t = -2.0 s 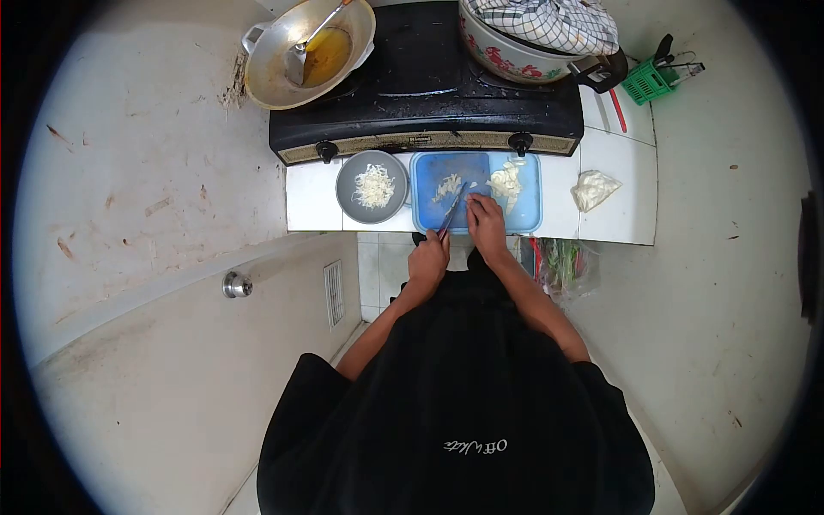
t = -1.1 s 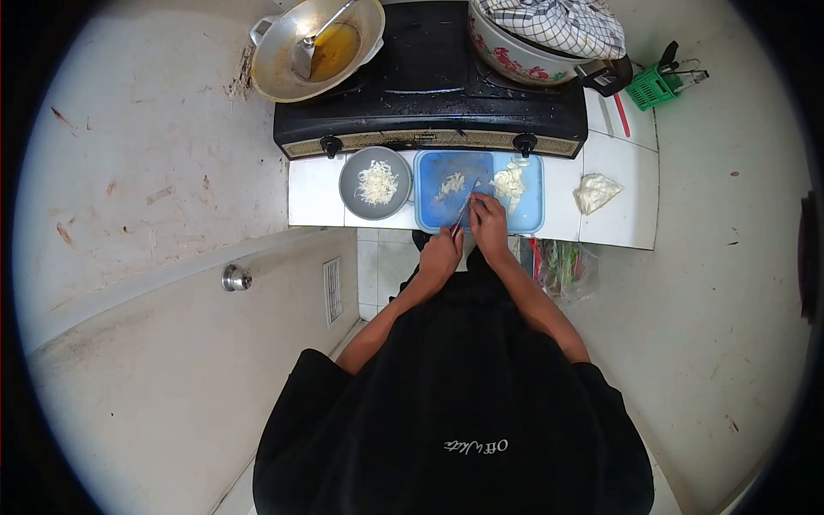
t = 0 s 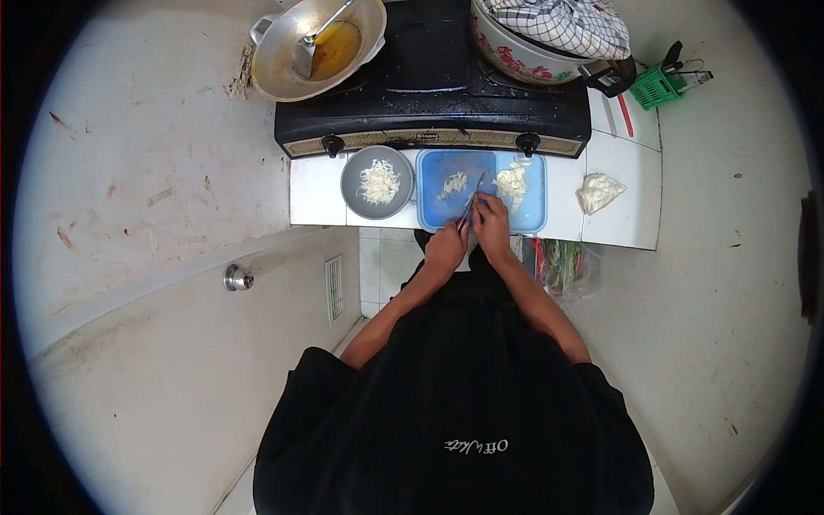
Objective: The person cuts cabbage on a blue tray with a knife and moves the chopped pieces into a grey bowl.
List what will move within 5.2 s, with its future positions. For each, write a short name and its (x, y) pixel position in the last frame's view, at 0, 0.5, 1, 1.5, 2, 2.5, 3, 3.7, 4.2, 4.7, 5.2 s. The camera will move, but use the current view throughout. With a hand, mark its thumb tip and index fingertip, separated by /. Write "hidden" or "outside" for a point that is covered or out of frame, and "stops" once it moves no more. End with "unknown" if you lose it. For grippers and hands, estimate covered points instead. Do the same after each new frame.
kitchen knife: (470, 202) (466, 207) (454, 207) (450, 213) (454, 219) (455, 215) (454, 204) stops
left hand: (466, 225)/(451, 231) (459, 232)/(444, 236) (450, 227)/(434, 231) (449, 230)/(435, 236) (453, 236)/(440, 243) (452, 230)/(439, 235) (441, 226)/(424, 229) (451, 231)/(438, 237) (448, 231)/(435, 235) stops

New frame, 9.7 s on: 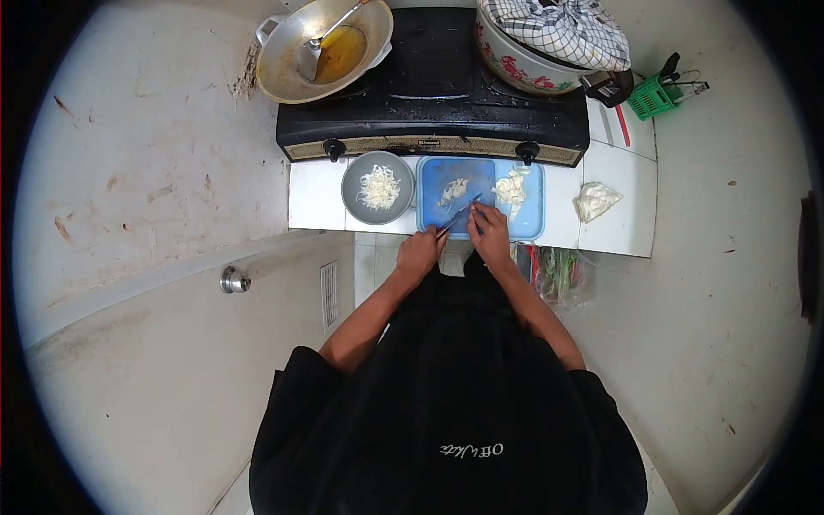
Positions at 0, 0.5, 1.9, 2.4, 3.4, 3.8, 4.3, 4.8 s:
left hand: (447, 234)/(430, 237) (451, 236)/(435, 238) (451, 234)/(437, 237) (450, 236)/(435, 237) (455, 236)/(440, 242) (455, 238)/(437, 242) (451, 240)/(435, 246) (459, 237)/(445, 244)

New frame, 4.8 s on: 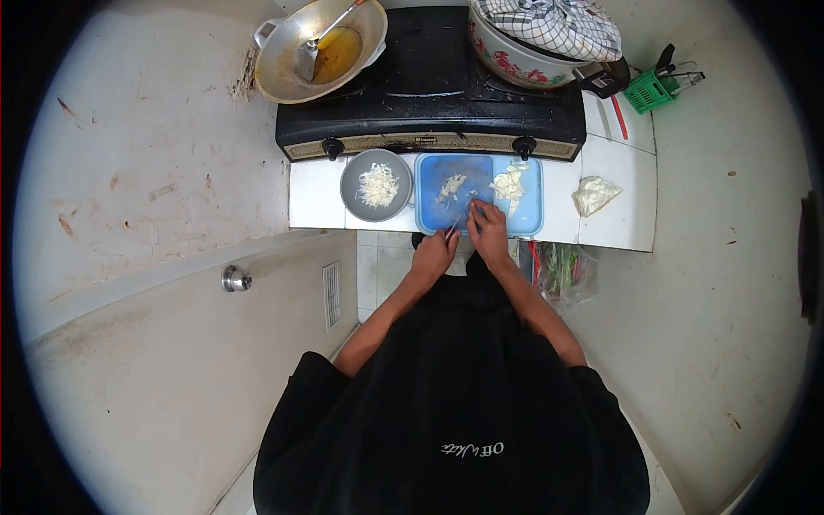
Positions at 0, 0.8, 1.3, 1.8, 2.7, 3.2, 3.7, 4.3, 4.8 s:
kitchen knife: (460, 216) (456, 223) (459, 221) (452, 208) (455, 213) (444, 211) (438, 214) stops
pale cabbage strip: (514, 206) (514, 206) (514, 206) (514, 206) (515, 201) (487, 210) (468, 193) (473, 190) (470, 197)
left hand: (458, 233)/(444, 240) (454, 241)/(438, 248) (457, 238)/(443, 246) (451, 226)/(435, 233) (453, 231)/(439, 238) (447, 225)/(435, 233) (440, 228)/(427, 236) (439, 230)/(430, 239) (439, 232)/(429, 244)
right hand: (470, 216)/(472, 206) (471, 215)/(472, 203) (471, 216)/(470, 205) (473, 217)/(473, 205) (513, 205)/(519, 197) (492, 200)/(487, 195) (472, 197)/(472, 183) (478, 195)/(478, 176) (474, 203)/(471, 196)

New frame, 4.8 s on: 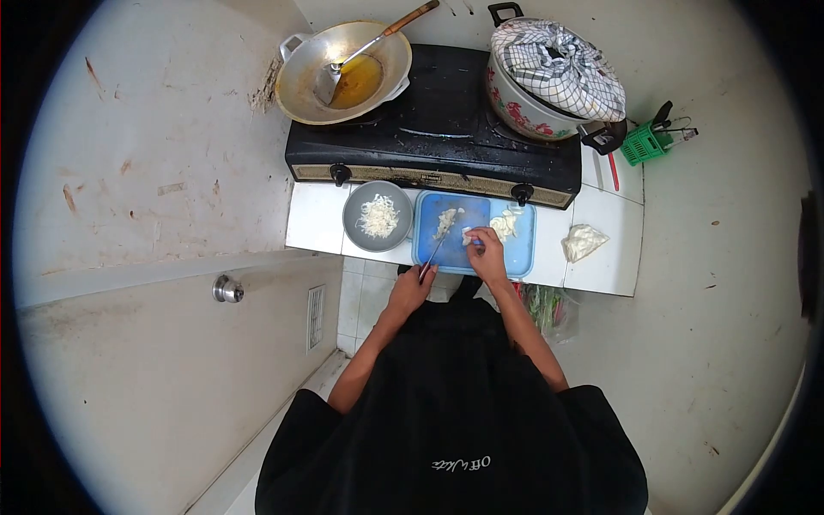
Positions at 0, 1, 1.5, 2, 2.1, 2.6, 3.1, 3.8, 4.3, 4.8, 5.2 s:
kitchen knife: (435, 251) (436, 240) (447, 253) (449, 247) (449, 247) (448, 248) (446, 243) (451, 247) (446, 246) (452, 247) (454, 241)
left hand: (435, 267)/(423, 278) (434, 256)/(418, 263) (447, 268)/(431, 274) (445, 268)/(428, 273) (445, 270)/(427, 274) (443, 270)/(427, 274) (438, 267)/(424, 270) (447, 270)/(432, 273) (440, 269)/(425, 272) (447, 270)/(432, 273) (448, 261)/(432, 264)

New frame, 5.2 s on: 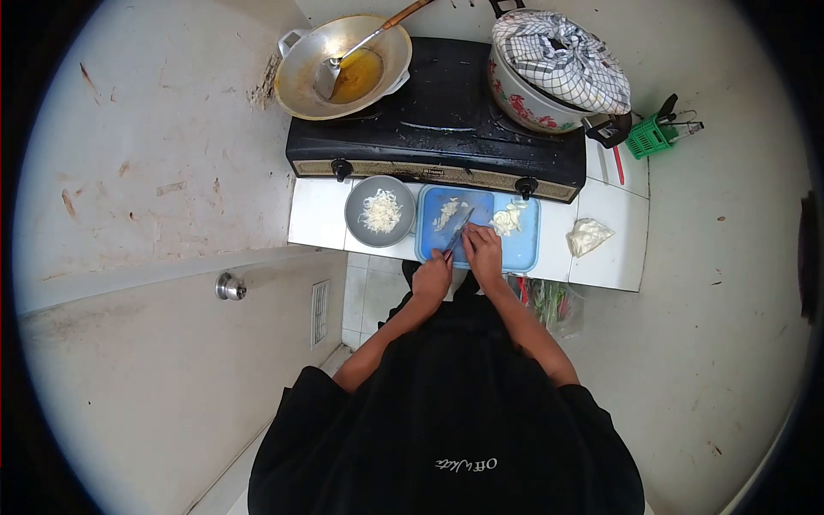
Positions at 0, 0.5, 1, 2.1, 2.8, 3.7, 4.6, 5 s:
kitchen knife: (457, 236) (451, 239) (451, 245) (447, 252) (449, 237) (443, 251) (448, 251) (451, 247)
left hand: (452, 256)/(436, 259) (445, 261)/(430, 264) (447, 266)/(433, 269) (444, 269)/(430, 275) (443, 259)/(428, 263) (438, 267)/(423, 268) (446, 264)/(433, 268) (449, 262)/(436, 266)

